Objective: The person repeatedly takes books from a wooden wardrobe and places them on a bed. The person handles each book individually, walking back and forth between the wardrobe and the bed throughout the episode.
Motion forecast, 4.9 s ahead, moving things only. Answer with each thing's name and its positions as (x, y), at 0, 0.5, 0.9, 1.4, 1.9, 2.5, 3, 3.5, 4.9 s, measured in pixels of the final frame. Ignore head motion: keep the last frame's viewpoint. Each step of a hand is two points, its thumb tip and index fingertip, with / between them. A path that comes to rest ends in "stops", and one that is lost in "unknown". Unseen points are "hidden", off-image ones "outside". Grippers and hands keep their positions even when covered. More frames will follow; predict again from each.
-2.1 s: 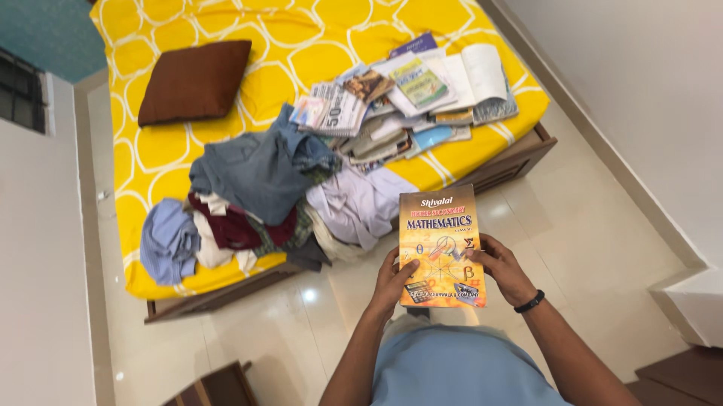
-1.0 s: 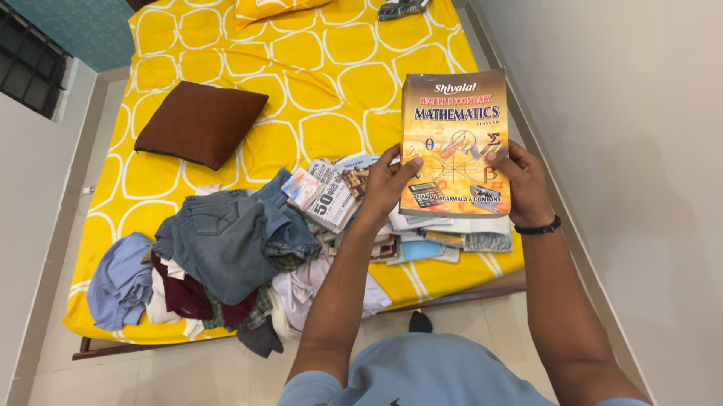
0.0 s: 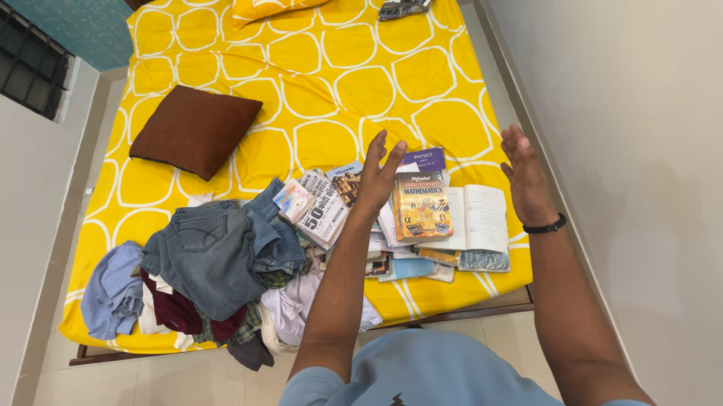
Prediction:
left hand: (402, 147)/(384, 133) (406, 166)/(397, 154) (392, 223)/(395, 218) (392, 362)/(400, 356) outside outside outside outside outside
right hand: (526, 143)/(511, 128) (520, 173)/(507, 163) (489, 249)/(485, 252) outside outside outside outside outside unknown

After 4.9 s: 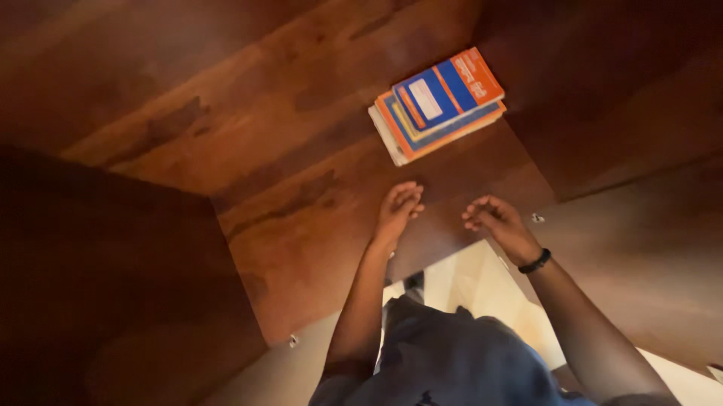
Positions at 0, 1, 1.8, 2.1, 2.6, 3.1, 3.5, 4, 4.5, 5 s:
orange and blue Hindi book: (448, 90) (453, 113) (444, 193) (460, 210) (430, 272) outside outside outside outside outside
left hand: (415, 198)/(414, 188) (426, 163)/(429, 160) (430, 202)/(418, 182) (445, 216)/(427, 197) (425, 308)/(406, 289) outside outside outside outside outside
right hand: (479, 213)/(475, 209) (465, 153)/(469, 149) (471, 210)/(470, 193) (472, 218)/(467, 209) (462, 287)/(446, 268) outside outside outside outside outside

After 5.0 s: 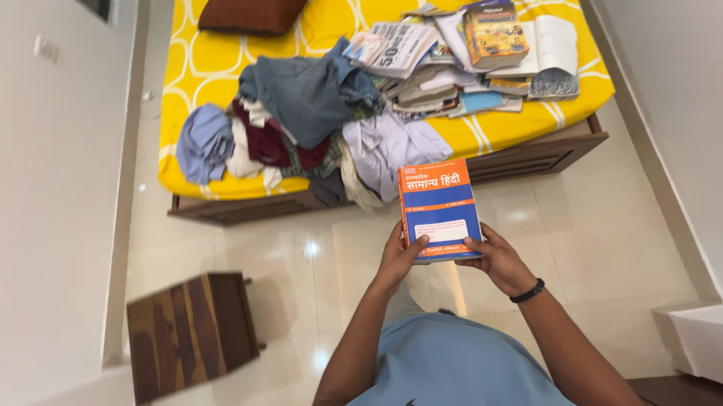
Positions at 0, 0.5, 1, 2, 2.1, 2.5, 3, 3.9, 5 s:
orange and blue Hindi book: (439, 210) (434, 165) (466, 61) (458, 30) (458, 30) (458, 30) (458, 30) hidden hidden
left hand: (426, 236)/(415, 217) (402, 155)/(403, 153) (438, 38)/(439, 40) outside (459, 7)/(450, 3) (444, 89)/(448, 87) (478, 182)/(484, 181) outside outside
right hand: (467, 238)/(460, 225) (445, 157)/(440, 158) (488, 30)/(482, 31) outside outside (527, 63)/(520, 67) (534, 216)/(528, 215) outside outside

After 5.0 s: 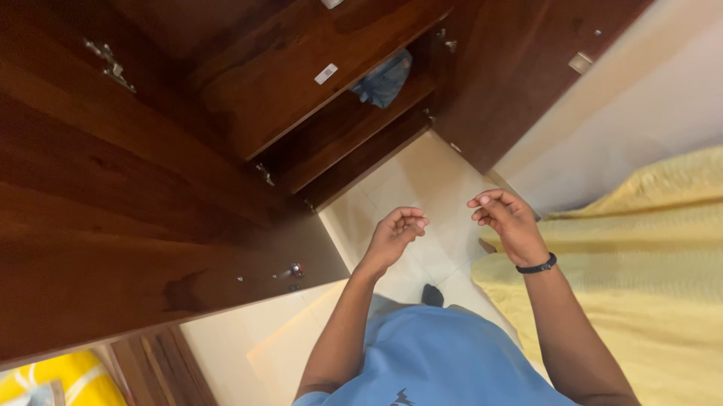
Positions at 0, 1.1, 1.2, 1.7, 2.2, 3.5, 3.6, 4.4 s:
yellow Samskrit book with orange border: hidden outside outside outside outside (401, 58) (405, 63) (392, 176)
left hand: (422, 224)/(422, 215) (373, 89)/(373, 85) (366, 88)/(365, 85) (353, 37)/(352, 35) (353, 38)/(350, 34) (386, 101)/(376, 90) (390, 106)/(378, 95) (385, 235)/(362, 223)
right hand: (485, 199)/(479, 202) (430, 59)/(424, 61) (424, 49)/(420, 50) outside outside (426, 64)/(428, 48) (429, 69)/(431, 50) (420, 181)/(405, 163)

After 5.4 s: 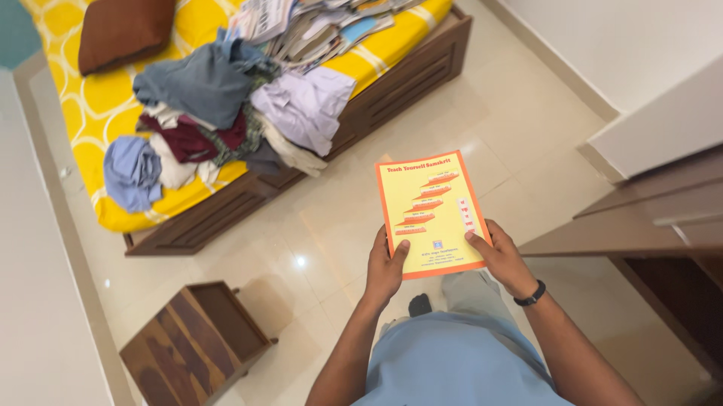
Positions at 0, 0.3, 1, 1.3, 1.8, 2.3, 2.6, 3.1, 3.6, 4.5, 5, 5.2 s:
yellow Samskrit book with orange border: (433, 214) (404, 162) (369, 88) (338, 42) (331, 24) outside outside outside outside outside hidden hidden
left hand: (406, 241)/(399, 222) (385, 190)/(372, 174) (351, 90)/(341, 90) (317, 43)/(306, 43) (311, 12)/(307, 16) outside outside (306, 16)/(306, 17) (327, 41)/(333, 42) (460, 208)/(472, 211) (509, 325)/(517, 330) (553, 355)/(558, 359)
right hand: (470, 233)/(465, 226) (441, 168)/(435, 164) (397, 71)/(396, 71) (365, 24)/(364, 19) outside outside outside outside (356, 11)/(356, 13) (503, 257)/(506, 253) (539, 381)/(543, 374) outside/(569, 401)

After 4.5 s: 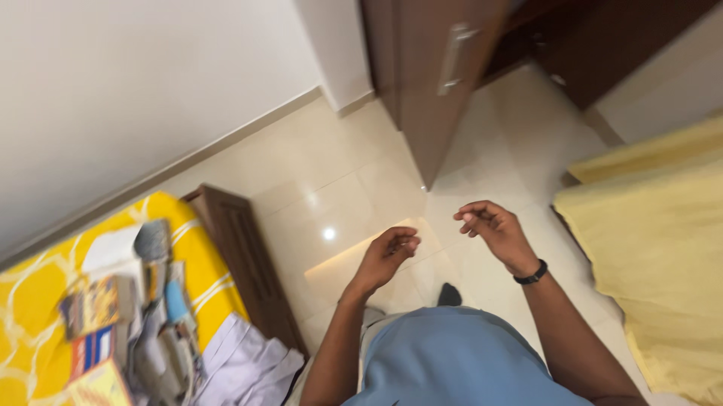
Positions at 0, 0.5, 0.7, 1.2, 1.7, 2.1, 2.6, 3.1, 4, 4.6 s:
yellow Samskrit book with orange border: hidden hidden hidden hidden outside outside outside outside outside (536, 24)
left hand: (412, 246)/(414, 233) (531, 220)/(532, 213) (556, 188)/(556, 183) (561, 91)/(560, 90) (581, 27)/(576, 28) outside outside outside outside outside
right hand: (467, 216)/(461, 212) (583, 205)/(574, 199) (602, 187)/(594, 181) (618, 73)/(609, 70) outside outside outside outside outside outside

